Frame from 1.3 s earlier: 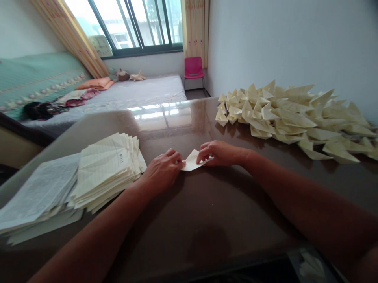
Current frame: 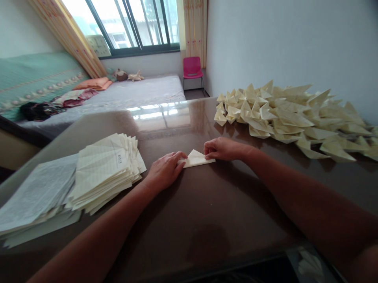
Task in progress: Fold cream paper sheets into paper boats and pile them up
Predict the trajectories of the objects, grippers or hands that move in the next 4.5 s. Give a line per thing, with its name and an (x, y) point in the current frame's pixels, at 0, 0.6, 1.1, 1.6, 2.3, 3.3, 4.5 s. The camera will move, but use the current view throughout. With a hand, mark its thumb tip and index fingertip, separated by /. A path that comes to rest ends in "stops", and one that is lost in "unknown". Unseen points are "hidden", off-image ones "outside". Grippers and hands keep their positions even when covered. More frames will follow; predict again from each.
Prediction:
left hand: (185, 162)/(186, 159) (189, 170)/(200, 165) (189, 172)/(200, 166) (186, 170)/(191, 168) (184, 171)/(190, 167) (188, 165)/(190, 160) (188, 169)/(188, 171)
right hand: (208, 159)/(208, 157) (207, 162)/(205, 156) (203, 159)/(203, 161) (209, 164)/(201, 164) (216, 162)/(219, 164) (197, 159)/(194, 161) (203, 160)/(206, 161)

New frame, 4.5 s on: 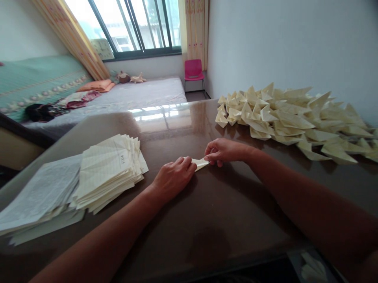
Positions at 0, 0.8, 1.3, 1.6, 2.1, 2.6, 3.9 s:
left hand: (189, 170)/(189, 172) (190, 169)/(189, 170) (191, 168)/(192, 164) (191, 169)/(194, 161) (191, 168)/(196, 158) (195, 171)/(201, 162) (194, 167)/(197, 152)
right hand: (204, 161)/(207, 162) (211, 169)/(205, 167) (203, 163)/(204, 162) (203, 162)/(203, 160) (199, 158)/(199, 155) (204, 154)/(199, 154) (200, 156)/(198, 156)

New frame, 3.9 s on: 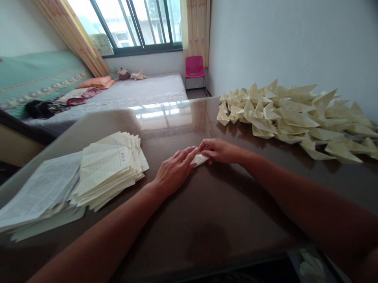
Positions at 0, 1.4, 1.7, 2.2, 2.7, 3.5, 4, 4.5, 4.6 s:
folded cream paper sheet: (200, 160) (191, 151) (198, 152) (196, 145) (194, 146) (192, 146) (194, 150) (199, 160) (199, 161)
left hand: (195, 165)/(199, 150) (180, 150)/(181, 139) (193, 165)/(199, 159) (181, 152)/(184, 145) (182, 151)/(179, 152) (181, 147)/(184, 150) (188, 157)/(187, 156) (187, 161)/(186, 162) (187, 161)/(187, 162)
right hand: (202, 154)/(200, 154) (205, 152)/(205, 154) (206, 150)/(212, 157) (207, 145)/(215, 152) (205, 146)/(212, 152) (203, 145)/(210, 150) (202, 152)/(206, 146) (197, 150)/(197, 150) (197, 154)/(197, 153)

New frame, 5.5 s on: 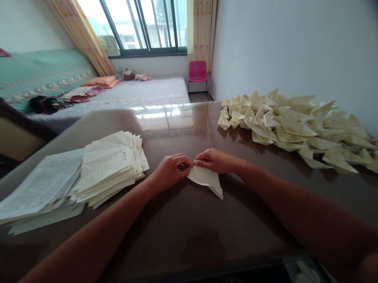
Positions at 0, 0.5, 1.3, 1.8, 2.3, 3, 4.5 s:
folded cream paper sheet: (206, 178) (204, 174) (203, 172) (201, 172) (205, 169) (189, 142) (192, 145)
left hand: (191, 169)/(193, 170) (189, 162)/(191, 160) (193, 159)/(186, 162) (189, 155)/(184, 154) (191, 159)/(192, 161) (178, 147)/(175, 153) (180, 152)/(180, 157)
right hand: (195, 164)/(197, 170) (196, 162)/(195, 164) (192, 158)/(190, 158) (193, 162)/(188, 158) (193, 160)/(192, 161) (207, 135)/(203, 140) (204, 143)/(204, 148)

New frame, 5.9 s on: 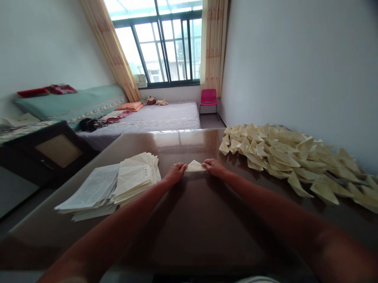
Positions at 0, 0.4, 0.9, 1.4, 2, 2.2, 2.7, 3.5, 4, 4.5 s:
left hand: (187, 166)/(183, 173) (186, 163)/(181, 171) (190, 167)/(188, 166) (190, 168)/(189, 170) (188, 172)/(189, 166) (188, 171)/(190, 171) (192, 174)/(196, 173) (191, 176)/(194, 172) (191, 173)/(192, 173) (192, 172)/(193, 173)
right hand: (202, 165)/(204, 171) (197, 166)/(196, 158) (191, 174)/(189, 162) (194, 172)/(188, 162) (198, 167)/(192, 162) (203, 168)/(198, 168) (205, 169)/(200, 169) (192, 188)/(191, 166) (202, 176)/(198, 166) (201, 167)/(199, 170)

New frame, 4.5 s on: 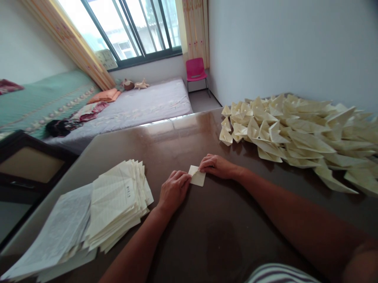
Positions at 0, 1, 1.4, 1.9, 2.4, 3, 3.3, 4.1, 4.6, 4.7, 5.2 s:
folded cream paper sheet: (197, 176) (197, 177) (197, 176) (194, 173) (187, 172) (193, 175) (192, 172) stops
left hand: (190, 179)/(192, 179) (188, 181)/(194, 174) (184, 187)/(190, 182) (186, 185)/(191, 184) (184, 177)/(184, 175) (188, 183)/(191, 183) (188, 181)/(187, 185) (185, 176)/(183, 177) (185, 184)/(190, 179) (184, 186)/(189, 181) (186, 183)/(189, 175)
right hand: (201, 171)/(199, 173) (199, 170)/(198, 172) (206, 170)/(206, 171) (196, 168)/(199, 168) (193, 176)/(192, 171) (202, 177)/(200, 177) (200, 172)/(199, 174) (199, 172)/(190, 170) (203, 176)/(194, 170) (205, 176)/(197, 170) (196, 179)/(192, 167)

